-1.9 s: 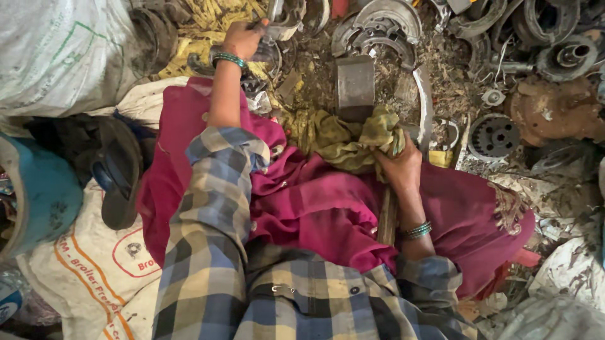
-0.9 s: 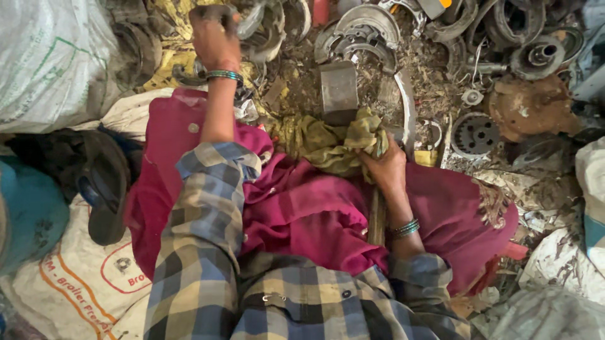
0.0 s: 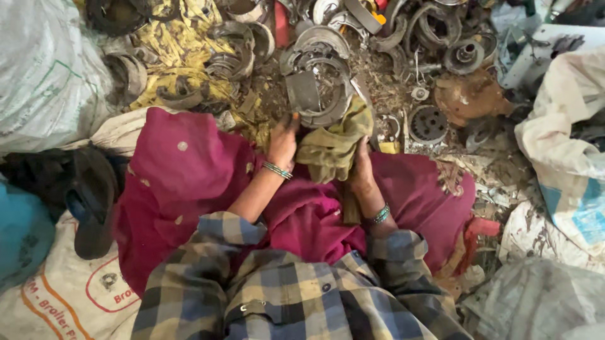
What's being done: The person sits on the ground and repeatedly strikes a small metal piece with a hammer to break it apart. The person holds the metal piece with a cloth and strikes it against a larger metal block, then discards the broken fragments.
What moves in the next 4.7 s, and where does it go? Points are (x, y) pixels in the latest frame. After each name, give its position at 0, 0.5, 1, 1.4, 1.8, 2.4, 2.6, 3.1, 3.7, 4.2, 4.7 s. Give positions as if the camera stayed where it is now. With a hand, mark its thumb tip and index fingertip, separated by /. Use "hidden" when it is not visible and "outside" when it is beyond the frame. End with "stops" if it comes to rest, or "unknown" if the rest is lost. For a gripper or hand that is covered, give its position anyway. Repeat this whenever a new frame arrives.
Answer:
olive-green cloth: (336, 144) (363, 151) (346, 158) (362, 147) (349, 146) (297, 153) (264, 129) (268, 123) (276, 131) (276, 130) (281, 130)
wooden-handled hammer: (351, 203) (351, 203) (351, 203) (351, 203) (351, 203) (351, 203) (351, 203) (351, 203) (351, 167) (350, 163) (324, 113)
curved metal brake shoe: (336, 106) (363, 124) (373, 133) (417, 128) (371, 126) (305, 120) (280, 101) (280, 99) (284, 100) (283, 97) (291, 94)
left hand: (295, 113)/(301, 107) (323, 134)/(328, 128) (325, 139)/(327, 134) (324, 164)/(328, 148) (341, 171)/(337, 126) (314, 150)/(310, 130) (280, 126)/(269, 110) (278, 118)/(264, 101) (283, 116)/(266, 105) (283, 113)/(271, 101) (286, 111)/(272, 103)
right hand: (365, 137)/(339, 130) (373, 148)/(419, 140) (353, 151)/(364, 133) (387, 134)/(412, 125) (345, 141)/(368, 126) (340, 172)/(328, 130) (319, 154)/(331, 124) (340, 142)/(349, 129) (352, 153)/(350, 161) (347, 149)/(344, 156) (326, 139)/(342, 128)

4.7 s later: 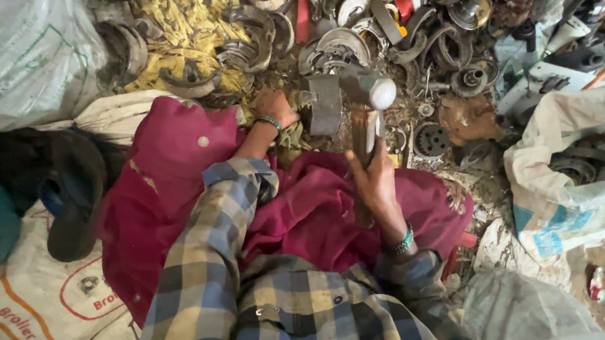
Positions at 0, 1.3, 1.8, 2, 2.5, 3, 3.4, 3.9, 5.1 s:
olive-green cloth: (288, 134) (296, 132) (300, 140) (296, 132) (301, 138) (298, 133) (296, 134) (299, 145) (296, 161)
wooden-handled hammer: (363, 132) (481, 80) (350, 114) (485, 77) (361, 113) (444, 104) (480, 75) (355, 117) hidden
curved metal brake shoe: (302, 98) (310, 95) (313, 101) (310, 94) (312, 100) (311, 93) (309, 93) (311, 107) (328, 143)
left hand: (297, 115)/(283, 104) (298, 110)/(293, 102) (298, 110)/(290, 90) (295, 107)/(290, 100) (295, 109)/(290, 102) (295, 108)/(292, 102) (295, 106)/(292, 99) (296, 108)/(292, 103) (312, 165)/(323, 138)
right hand: (352, 156)/(367, 146) (442, 93)/(471, 75) (354, 132)/(366, 122) (465, 74)/(476, 74) (363, 127)/(370, 130) (370, 113)/(387, 110) (458, 102)/(438, 109) (353, 130)/(366, 127) (340, 173)/(355, 143)

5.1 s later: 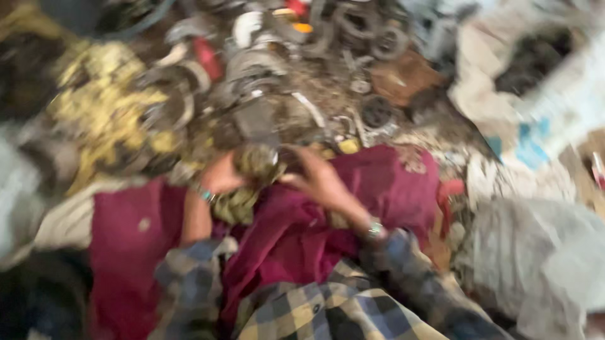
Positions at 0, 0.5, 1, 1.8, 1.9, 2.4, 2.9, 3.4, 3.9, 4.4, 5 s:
olive-green cloth: (246, 184) (251, 170) (267, 172) (295, 178) (294, 179) (290, 181) (290, 182) (287, 181) (290, 178) (302, 171) (310, 173)
curved metal brake shoe: (267, 157) (362, 132) (368, 126) hidden hidden hidden hidden hidden hidden hidden hidden
curved metal brake shoe: (190, 89) (190, 89) (190, 89) (190, 89) (190, 89) (190, 89) (188, 85) (190, 89) (224, 113) (285, 149) (278, 148)
left hand: (261, 182)/(263, 153) (260, 172)/(258, 151) (273, 171)/(269, 146) (216, 128)/(219, 125) (162, 87)/(147, 79) (188, 115)/(175, 110) (189, 101)/(178, 96) (206, 100)/(194, 88) (212, 90)/(202, 92) (270, 136)/(262, 126) (260, 142)/(261, 141)
right hand: (285, 181)/(289, 149) (380, 128)/(376, 123) (368, 132)/(369, 118) (291, 186)/(302, 147) (292, 189)/(299, 153) (291, 190)/(294, 151) (290, 191)/(295, 153) (289, 191)/(292, 153) (289, 186)/(297, 153) (313, 172)/(304, 167) (334, 179)/(321, 144)

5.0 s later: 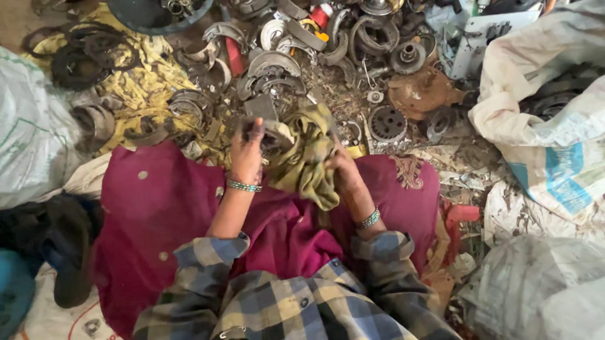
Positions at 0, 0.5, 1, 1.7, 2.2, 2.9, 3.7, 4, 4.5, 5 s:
olive-green cloth: (307, 156) (305, 172) (342, 141) (324, 143) (263, 158) (244, 149) (252, 159) (249, 155) (257, 158) (258, 149)
wooden-handled hammer: (324, 212) (324, 212) (324, 212) (324, 212) (324, 212) (325, 181) (291, 145) (269, 140) (306, 113) (306, 84)
curved metal brake shoe: (280, 131) (294, 139) (351, 110) (321, 113) (271, 129) (248, 124) (258, 118) (262, 117) (269, 117) (266, 109)
left hand: (258, 121)/(262, 122) (279, 125)/(279, 120) (322, 168)/(308, 157) (311, 146)/(307, 129) (272, 162)/(261, 141) (247, 141)/(238, 127) (256, 137)/(247, 133) (256, 136)/(250, 127) (261, 134)/(255, 130) (260, 134)/(255, 130)
right hand: (328, 163)/(321, 131) (307, 183)/(318, 141) (330, 152)/(352, 135) (308, 161)/(322, 140) (280, 195)/(281, 161) (324, 164)/(320, 167) (287, 157)/(304, 145) (267, 144)/(282, 128) (317, 79)/(329, 54) (315, 90)/(326, 80)

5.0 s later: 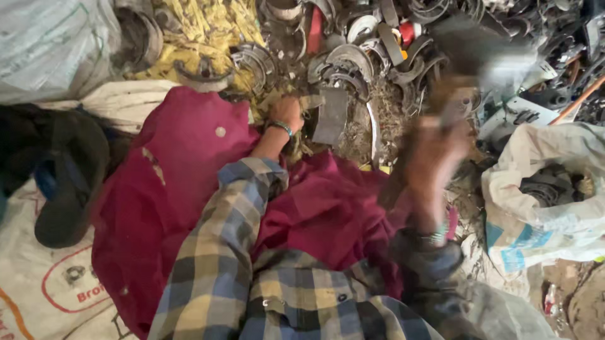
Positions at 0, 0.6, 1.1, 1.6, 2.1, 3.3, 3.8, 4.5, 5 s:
olive-green cloth: (288, 137) (287, 140) (292, 140) (294, 141) (293, 140) (294, 144) (293, 143) (313, 165) (309, 163)
wooden-handled hammer: (444, 118) (403, 115) (354, 122) (521, 113) (508, 103) (363, 121) (403, 130) (368, 179) (352, 201)
curved metal brake shoe: (310, 101) (307, 102) (310, 102) (313, 105) (313, 103) (311, 108) (310, 103) (337, 151) hidden
left hand: (298, 123)/(294, 117) (297, 122)/(295, 117) (297, 122)/(294, 118) (299, 123)/(297, 118) (298, 121)/(296, 116) (295, 117)/(294, 112) (298, 119)/(294, 114) (310, 164)/(321, 139) (314, 167)/(304, 134)
right hand: (432, 123)/(438, 116) (400, 130)/(406, 119) (344, 134)/(360, 129) (387, 117)/(391, 110) (496, 113)/(475, 115) (356, 129)/(365, 132) (402, 136)/(402, 131) (344, 158)/(353, 142) (560, 206)/(558, 200)

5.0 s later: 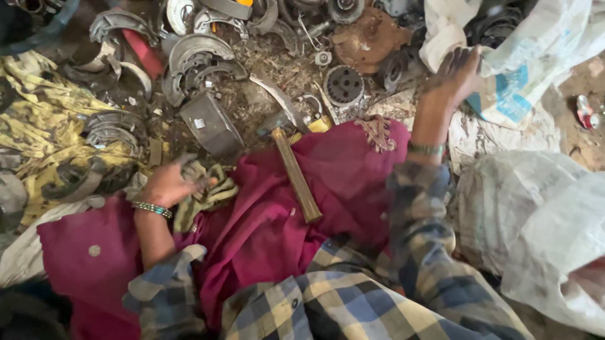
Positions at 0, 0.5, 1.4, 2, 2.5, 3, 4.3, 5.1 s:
olive-green cloth: (203, 189) (186, 181) (186, 181) (186, 181) (186, 181) (186, 181) (186, 181) (165, 173)
curved metal brake shoe: (120, 120) (120, 120) (120, 120) (120, 120) (102, 123) (135, 130) (269, 128) (272, 118)
left hand: (214, 186)/(189, 158) (173, 140)/(158, 131) unknown
right hand: (465, 48)/(462, 41) (292, 110)/(294, 106) (290, 121)/(293, 116) (285, 123)/(286, 116) (284, 124)/(286, 116) (284, 128)/(287, 123) (281, 139)/(281, 126) (277, 146)/(276, 135)

